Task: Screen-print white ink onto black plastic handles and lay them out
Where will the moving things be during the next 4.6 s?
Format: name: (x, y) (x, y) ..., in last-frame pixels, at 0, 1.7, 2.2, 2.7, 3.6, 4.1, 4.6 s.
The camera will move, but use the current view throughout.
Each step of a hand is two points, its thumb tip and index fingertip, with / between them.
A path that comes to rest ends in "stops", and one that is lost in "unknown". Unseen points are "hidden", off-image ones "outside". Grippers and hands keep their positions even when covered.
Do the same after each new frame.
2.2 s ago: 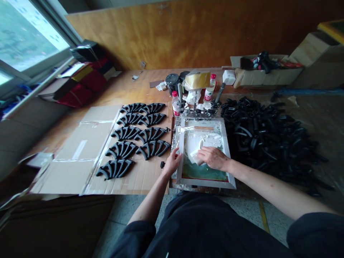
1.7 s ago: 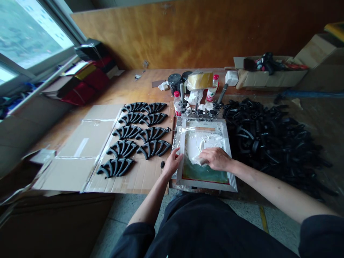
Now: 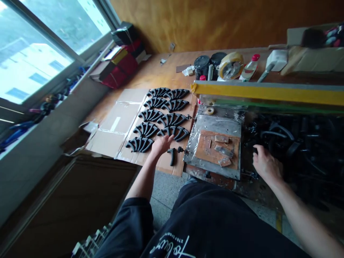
white wiping cloth: hidden (250, 103) (246, 93) (282, 112) (202, 148) (200, 147) (200, 149)
curved black plastic handle: (172, 156) hidden hidden hidden (197, 157) (198, 156) (196, 159)
right hand: (254, 154)/(253, 147) (260, 104)/(254, 104) (246, 94)/(248, 95) (297, 109)/(293, 108) (202, 151)/(202, 151) (200, 147)/(200, 148) (202, 149)/(205, 149)

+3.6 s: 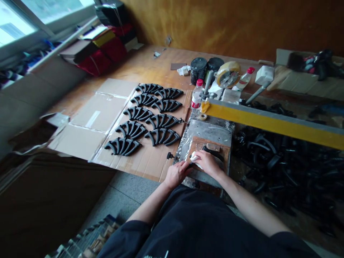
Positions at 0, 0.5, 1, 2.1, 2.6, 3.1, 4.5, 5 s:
white wiping cloth: (194, 156) (191, 155) (192, 159) (199, 152) (243, 151) (209, 145) hidden hidden
curved black plastic handle: (188, 166) (188, 164) (186, 168) (187, 168) (216, 174) hidden hidden hidden
left hand: (191, 169)/(187, 169) (191, 168)/(187, 168) (188, 172)/(183, 170) (187, 174)/(183, 171) (220, 181)/(214, 175) (205, 166)/(208, 158) (201, 165)/(207, 159) (202, 164)/(206, 158)
right hand: (194, 160)/(193, 160) (191, 155)/(192, 156) (194, 159)/(198, 158) (196, 157)/(202, 157) (241, 153)/(244, 156) (209, 148)/(212, 150) unknown

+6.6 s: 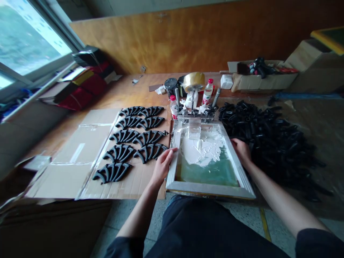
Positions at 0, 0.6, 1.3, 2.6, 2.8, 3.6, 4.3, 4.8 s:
aluminium screen-printing frame: (206, 156) (200, 155) (201, 156) (218, 119) (218, 119) (204, 156) (201, 157) (202, 156)
ink-covered squeegee: (195, 130) (193, 157) (194, 138) (195, 106) (195, 106) (195, 106) (201, 136) (194, 141)
left hand: (173, 151)/(176, 149) (178, 159)/(176, 153) (178, 158)/(176, 152) unknown
right hand: (223, 142)/(218, 140) (199, 156)/(197, 159) (194, 145)/(189, 137) (235, 150)/(229, 151) (231, 152)/(223, 149) unknown

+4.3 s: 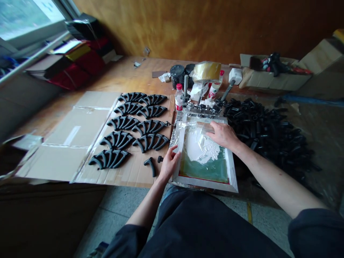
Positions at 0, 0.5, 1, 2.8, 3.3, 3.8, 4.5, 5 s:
aluminium screen-printing frame: (205, 152) (205, 151) (204, 150) (237, 112) (237, 112) (210, 151) (204, 150) (206, 152)
ink-covered squeegee: (206, 130) (198, 135) (201, 157) (203, 95) (203, 95) (203, 95) (200, 153) (201, 130)
right hand: (208, 133)/(210, 129) (198, 138)/(199, 136) (208, 155)/(203, 160) (237, 159)/(231, 156) (209, 148)/(205, 145) (227, 136)/(226, 134) (206, 154)/(202, 156) (199, 133)/(196, 123)

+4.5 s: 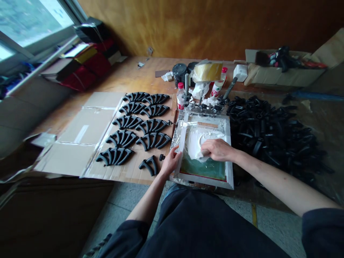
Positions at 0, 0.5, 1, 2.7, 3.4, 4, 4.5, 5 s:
aluminium screen-printing frame: (205, 149) (206, 151) (244, 110) (212, 150) (206, 148) (207, 149) (249, 107) (225, 105)
ink-covered squeegee: (199, 152) (200, 128) (204, 95) (204, 95) (197, 154) (201, 125) (206, 93) hidden
curved black plastic handle: hidden hidden hidden hidden hidden hidden (201, 148) (166, 170)
left hand: (180, 152)/(179, 147) (180, 150)/(178, 144) (174, 115)/(182, 114) (175, 141)/(179, 139) (180, 152)/(179, 147) (180, 149)/(178, 142) (170, 108)/(181, 107) (161, 163)/(168, 167)
right hand: (206, 153)/(202, 155) (200, 132)/(197, 121) (214, 140)/(217, 142) unknown

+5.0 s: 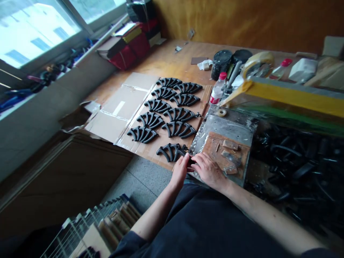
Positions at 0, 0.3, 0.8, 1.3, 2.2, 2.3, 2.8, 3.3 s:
curved black plastic handle: (178, 151) (178, 151) (176, 148) (177, 149) (177, 148) (177, 148) (179, 147) (168, 149)
curved black plastic handle: (171, 152) (171, 152) (171, 152) (170, 150) (170, 148) (170, 148) (171, 145) (162, 143)
curved black plastic handle: (164, 153) (164, 153) (164, 153) (163, 151) (163, 149) (163, 149) (166, 146) (163, 145)
curved black plastic handle: (190, 162) (153, 160) (155, 156) (156, 153) (156, 150) (156, 150) (159, 147) (159, 147)
left hand: (188, 154)/(191, 159) (157, 157)/(161, 165) (162, 155)/(161, 166) (163, 153)/(162, 163) (162, 151)/(160, 160) (162, 152)/(160, 161) (164, 149)/(162, 157) (167, 150)/(162, 157)
right hand: (193, 165)/(191, 163) (178, 162)/(176, 159) (172, 159)/(173, 154) (171, 160)/(173, 154) (171, 159)/(171, 152) (171, 158)/(171, 151) (169, 155)/(169, 152) (165, 156)/(164, 153)

